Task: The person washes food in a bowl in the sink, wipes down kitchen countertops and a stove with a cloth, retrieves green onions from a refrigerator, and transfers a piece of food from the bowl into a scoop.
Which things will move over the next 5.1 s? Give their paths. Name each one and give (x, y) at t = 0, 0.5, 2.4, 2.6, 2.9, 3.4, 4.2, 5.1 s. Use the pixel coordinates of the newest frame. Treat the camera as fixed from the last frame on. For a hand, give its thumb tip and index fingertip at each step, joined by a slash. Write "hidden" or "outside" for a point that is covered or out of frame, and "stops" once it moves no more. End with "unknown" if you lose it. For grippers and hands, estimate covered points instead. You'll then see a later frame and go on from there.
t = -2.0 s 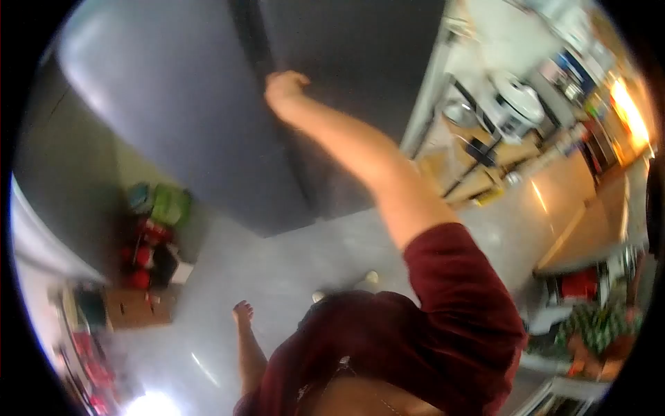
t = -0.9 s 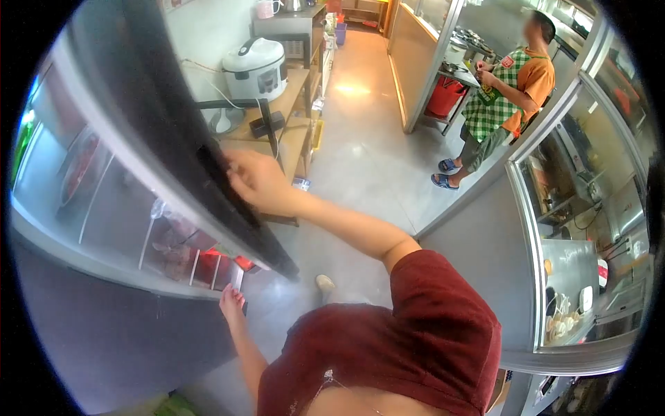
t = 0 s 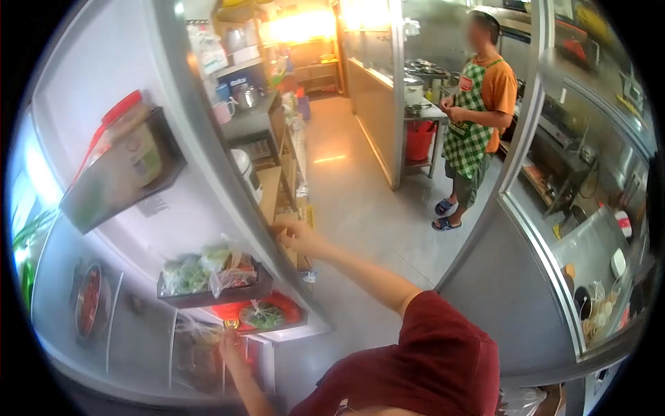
dark gray refrigerator door: (177, 208) (189, 219) (178, 237) stops
bunch of green onions: (33, 229) (33, 229) hidden (46, 250) (90, 345) (124, 350) (158, 365) (133, 318)
left hand: (231, 333)/(232, 330) (243, 330)/(246, 328) unknown
right hand: (280, 235)/(273, 226) (291, 245)/(288, 237) unknown

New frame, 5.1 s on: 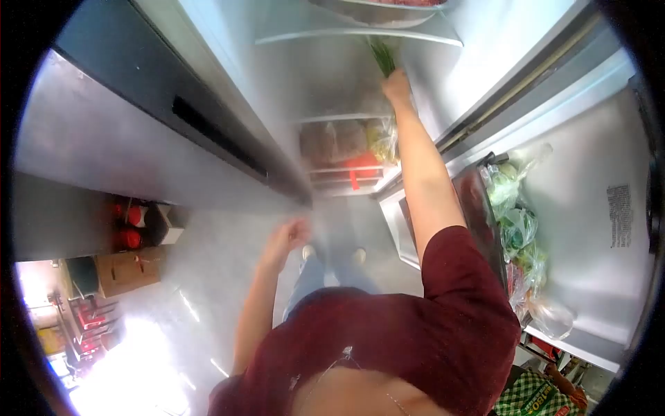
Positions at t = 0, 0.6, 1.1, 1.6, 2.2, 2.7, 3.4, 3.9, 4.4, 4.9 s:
dark gray refrigerator door: (572, 218) (572, 218) (572, 218) (522, 175) (370, 158) stops
bunch of green onions: (384, 60) (401, 95) (401, 95) hidden hidden hidden hidden hidden hidden hidden
left hand: (293, 222)/(305, 222) (301, 212)/(311, 214) (362, 239)/(364, 240) (404, 366)/(403, 356) (375, 294)/(372, 295) (517, 286)/(514, 287) (522, 334)/(522, 332) (518, 396)/(518, 395) outside/(494, 414) outside
right hand: (384, 81)/(397, 71) (386, 206)/(395, 191) (527, 339)/(526, 323) (476, 335)/(482, 327) (486, 350)/(490, 345) (468, 372)/(463, 373) (497, 388)/(494, 388) (464, 408)/(462, 407) outside outside

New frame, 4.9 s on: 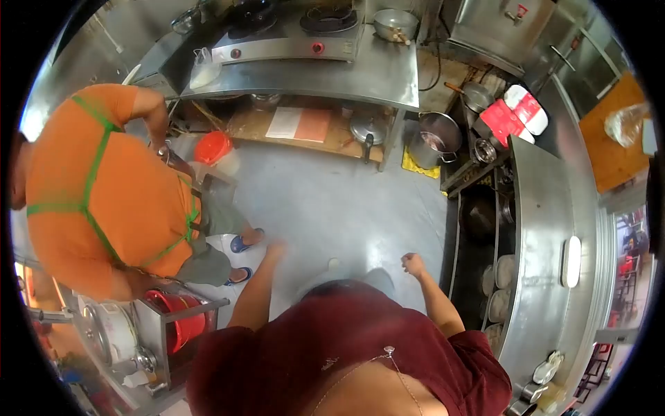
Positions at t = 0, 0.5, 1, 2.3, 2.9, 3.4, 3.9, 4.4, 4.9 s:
off-white cleaning cloth: (556, 359) (556, 359) (556, 359) (554, 338) (549, 346) (506, 396) (531, 333) (539, 303) (549, 304)
left hand: (287, 248)/(286, 250) (319, 183)/(321, 185) (371, 183)/(371, 185) (485, 260)/(485, 262) (482, 264)/(480, 265) (492, 278)/(485, 277) (488, 273)/(482, 274) (477, 269)/(472, 270) (407, 200)/(402, 202)
right hand: (403, 259)/(402, 261) (426, 207)/(427, 212) (452, 280)/(446, 283) (552, 341)/(556, 340) (557, 331)/(557, 333) (507, 396)/(512, 396) (529, 332)/(536, 329) (537, 306)/(540, 306) (554, 299)/(558, 308)

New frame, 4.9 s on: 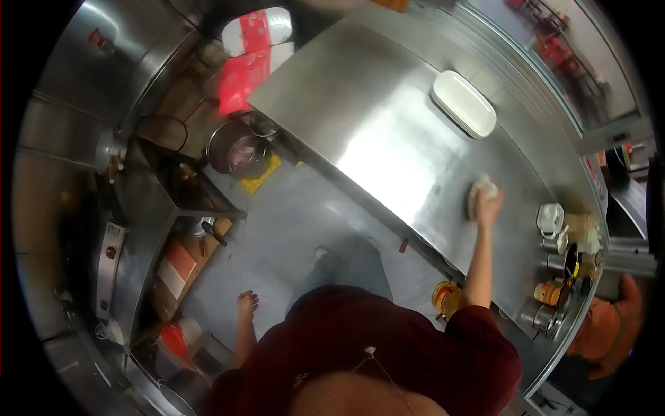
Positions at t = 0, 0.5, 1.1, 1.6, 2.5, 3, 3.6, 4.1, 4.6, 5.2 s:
off-white cleaning cloth: (481, 193) (264, 74) (303, 19) (273, 36) (130, 209) (109, 238) (108, 191) (99, 273) (105, 314) (114, 349)
left hand: (251, 292)/(253, 292) (256, 257)/(259, 261) (247, 246)/(252, 249) (237, 271)/(241, 274) (234, 305)/(239, 305) (218, 337)/(222, 336) (187, 324)/(194, 323) (179, 333)/(184, 331) (199, 383)/(202, 381) (206, 375)/(210, 372)
right hand: (481, 188)/(497, 185) (279, 108)/(279, 88) (323, 34)/(328, 26) (301, 52)/(302, 40) (168, 202)/(161, 187) (138, 227)/(130, 222) (133, 175)/(131, 164) (128, 255)/(120, 247) (122, 293)/(114, 288) (124, 335)/(119, 333)

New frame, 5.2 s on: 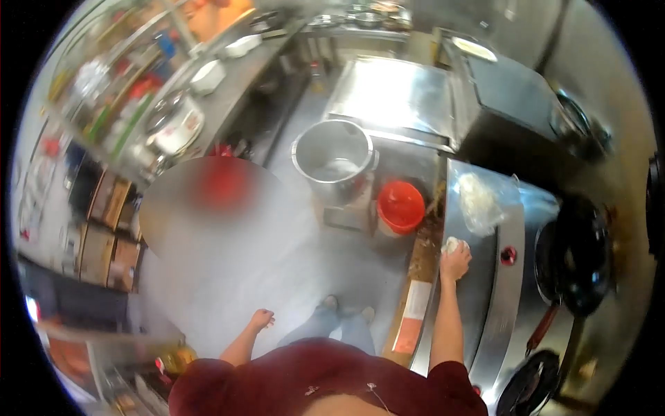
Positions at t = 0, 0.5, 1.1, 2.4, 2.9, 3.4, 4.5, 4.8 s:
off-white cleaning cloth: (452, 246) (395, 284) (188, 362) outside stops
left hand: (273, 312)/(274, 315) (266, 339)/(269, 340) (180, 380)/(187, 378) outside outside (120, 369)/(122, 369) (120, 256)/(122, 257) (123, 271)/(124, 271)
right hand: (449, 251)/(463, 242) (392, 292)/(404, 280) (183, 367)/(177, 353) (160, 355)/(162, 354) (151, 351)/(154, 351) (169, 307)/(171, 307) (145, 225)/(147, 227) (140, 195)/(141, 197)

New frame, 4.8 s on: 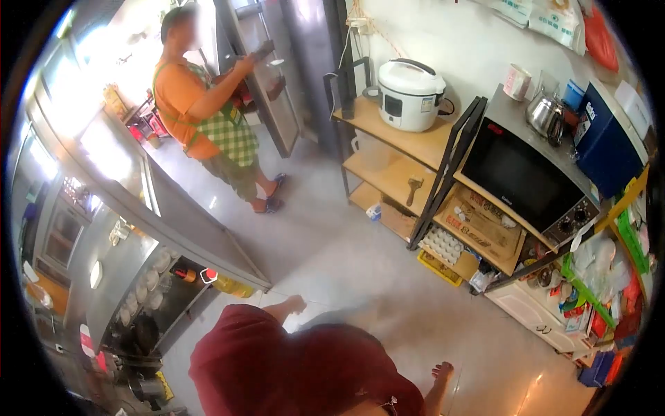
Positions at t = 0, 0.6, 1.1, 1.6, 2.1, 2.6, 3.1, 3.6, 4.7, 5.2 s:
left hand: (303, 309)/(302, 312) (430, 254)/(426, 256) (473, 303)/(472, 300) (558, 356)/(556, 357) (587, 388)/(583, 388) (594, 381)/(592, 381) unknown
right hand: (445, 362)/(441, 362) (463, 353)/(458, 354) (468, 397)/(467, 396) (537, 413)/(533, 414) outside unknown

